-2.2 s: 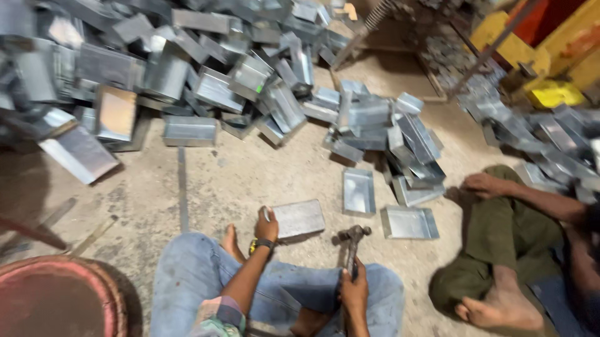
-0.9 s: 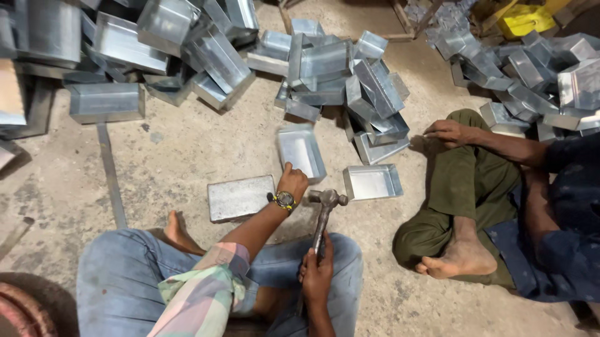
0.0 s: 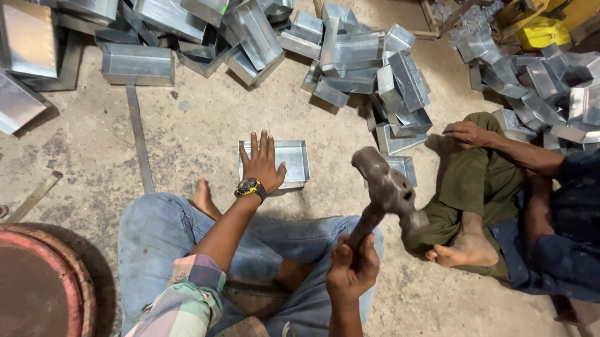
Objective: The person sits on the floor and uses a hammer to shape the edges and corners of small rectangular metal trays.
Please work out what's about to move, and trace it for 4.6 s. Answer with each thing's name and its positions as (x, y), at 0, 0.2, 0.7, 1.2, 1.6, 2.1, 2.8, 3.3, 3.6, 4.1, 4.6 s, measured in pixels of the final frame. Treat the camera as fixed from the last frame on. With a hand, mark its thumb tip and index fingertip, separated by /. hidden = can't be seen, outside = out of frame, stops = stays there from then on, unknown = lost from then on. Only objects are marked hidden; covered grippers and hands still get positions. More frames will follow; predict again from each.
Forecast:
ball-peen hammer: (372, 213) (333, 198) (368, 188) (316, 189) (346, 190) (320, 190) (319, 185) (394, 188) (390, 191) (390, 186) (338, 196)
rectangular metal tray: (275, 163) (276, 166) (276, 175) (274, 179) (274, 158) (275, 151) (271, 171) (270, 166) (271, 164) (275, 168) (277, 169)
left hand: (283, 164)/(269, 136) (283, 167)/(271, 138) (283, 181)/(274, 148) (273, 159)/(273, 153) (289, 173)/(275, 133) (289, 165)/(274, 126) (278, 173)/(277, 152) (276, 175)/(277, 158) (278, 170)/(277, 157) (279, 170)/(278, 159) (284, 172)/(282, 158)
right hand: (345, 249)/(369, 235) (325, 229)/(332, 218) (345, 218)/(359, 197) (315, 219)/(320, 207) (336, 222)/(345, 207) (318, 216)/(326, 203) (318, 210)/(325, 199) (365, 219)/(386, 201) (351, 193)/(357, 185) (369, 216)/(366, 200) (333, 226)/(325, 216)

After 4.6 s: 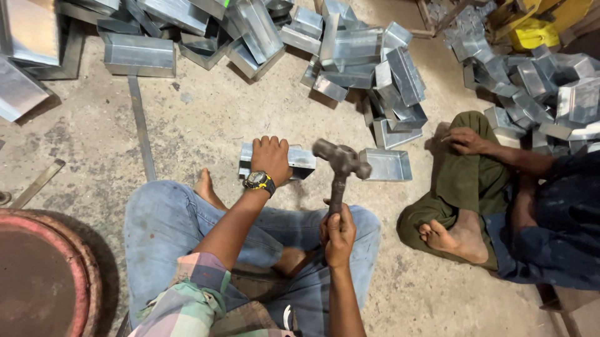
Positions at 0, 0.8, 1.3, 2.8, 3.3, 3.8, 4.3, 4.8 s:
ball-peen hammer: (338, 185) (318, 179) (284, 174) (314, 167) (338, 167) (361, 175) (439, 209) (322, 182)
rectangular metal tray: (277, 160) (284, 156) (290, 154) (284, 150) (279, 158) (287, 157) (262, 159) (264, 163)
left hand: (284, 163)/(282, 150) (251, 167)/(245, 155) (254, 170)/(249, 157) (255, 163)/(249, 147) (275, 151)/(276, 145) (256, 160)/(257, 147) (260, 159)/(262, 152) (261, 161)/(261, 154)
right hand: (334, 215)/(325, 205) (303, 193)/(307, 195) (287, 200)/(289, 201) (309, 196)/(303, 201) (332, 197)/(332, 198) (354, 208)/(352, 196) (371, 221)/(389, 189) (318, 206)/(313, 202)

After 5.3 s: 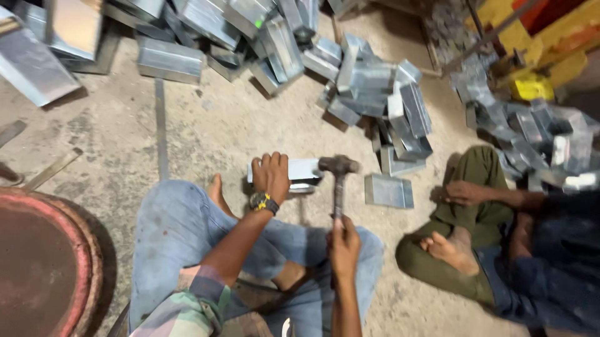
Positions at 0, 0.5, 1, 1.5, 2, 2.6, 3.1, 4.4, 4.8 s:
ball-peen hammer: (338, 194) (329, 162) (377, 174) (334, 191) (349, 206) (343, 204) (334, 209) (329, 207) (327, 211)
rectangular metal tray: (285, 171) (308, 157) (285, 169) (286, 172) (289, 198) hidden hidden hidden hidden
left hand: (283, 167)/(285, 157) (284, 170)/(282, 159) (286, 163)/(287, 158) (288, 170)/(289, 162) (288, 185)/(274, 187) (244, 43)/(229, 34) (345, 160)/(344, 141) (381, 203)/(379, 200) (361, 215)/(365, 203)
right hand: (335, 216)/(331, 213) (327, 192)/(328, 182) (366, 209)/(364, 201) (323, 217)/(324, 216) (339, 222)/(337, 225) (337, 219)/(338, 220) (329, 225)/(334, 225) (324, 225)/(331, 226) (321, 226)/(331, 224)

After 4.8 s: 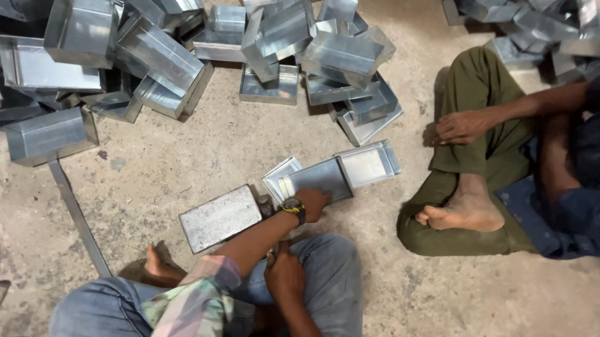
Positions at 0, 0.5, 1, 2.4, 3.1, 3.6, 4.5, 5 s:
ball-peen hammer: (272, 234) (273, 233) (278, 225) (258, 213) (295, 216) (271, 222) (293, 209) (308, 224)
rectangular metal tray: (318, 183) (267, 173) (218, 210) (218, 215) (219, 200) (217, 189) (224, 209) (211, 215)
left hand: (323, 215)/(324, 199) (279, 207)/(275, 195) (240, 216)/(221, 190) (227, 214)/(202, 184) (236, 206)/(206, 168) (231, 197)/(206, 161) (212, 187)/(216, 188) (217, 223)/(209, 208)
right hand: (268, 255)/(281, 246) (270, 249)/(278, 249) (280, 243)/(284, 240) (270, 235)/(278, 219) (296, 254)/(300, 236) (284, 250)/(290, 236) (299, 248)/(302, 231) (289, 269)/(299, 240)

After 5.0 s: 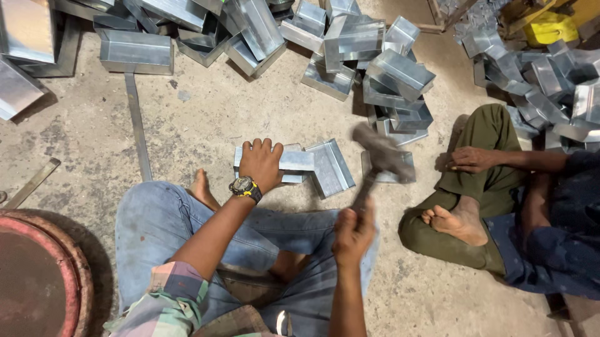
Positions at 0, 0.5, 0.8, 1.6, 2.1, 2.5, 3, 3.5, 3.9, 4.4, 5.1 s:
ball-peen hammer: (369, 180) (324, 182) (352, 191) (317, 173) (320, 164) (352, 177) (388, 183) (320, 181) (326, 175) (326, 171) (333, 163)
rectangular metal tray: (275, 160) (269, 162) (276, 162) (285, 152) (272, 154) (275, 156) (261, 160) (259, 164) (276, 160) (278, 153) (269, 152)
left hand: (277, 168)/(276, 154) (273, 168)/(275, 153) (245, 166)/(233, 144) (253, 159)/(249, 146) (263, 146)/(263, 142) (247, 164)/(243, 150) (263, 162)/(261, 152) (261, 163)/(261, 151) (240, 171)/(230, 152) (248, 166)/(239, 146) (266, 143)/(267, 140)
right hand: (346, 210)/(356, 192) (328, 212)/(337, 197) (344, 226)/(353, 205) (309, 212)/(317, 196) (318, 191)/(328, 175) (348, 216)/(352, 199) (355, 207)/(362, 190) (319, 212)/(323, 197) (321, 214)/(332, 194) (318, 212)/(329, 192) (329, 204)/(339, 178)

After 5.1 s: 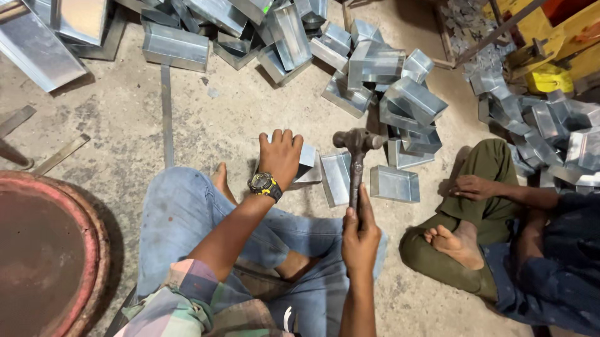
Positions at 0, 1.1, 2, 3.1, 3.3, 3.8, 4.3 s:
ball-peen hammer: (356, 173) (296, 180) (363, 202) (368, 200) (370, 203) (362, 186) (375, 179)
rectangular metal tray: (339, 179) (339, 179) (339, 179) (347, 174) (356, 149) (299, 169) (300, 158)
left hand: (294, 149)/(295, 146) (267, 172)/(260, 154) outside (344, 183)/(340, 183) (358, 173)/(353, 173) (314, 189)/(315, 166) (309, 155)/(296, 128)
right hand: (349, 211)/(360, 188) (299, 214)/(305, 193) (349, 222)/(364, 211) (354, 220)/(367, 209) (357, 223)/(372, 213) (349, 213)/(364, 199) (358, 206)/(378, 192)

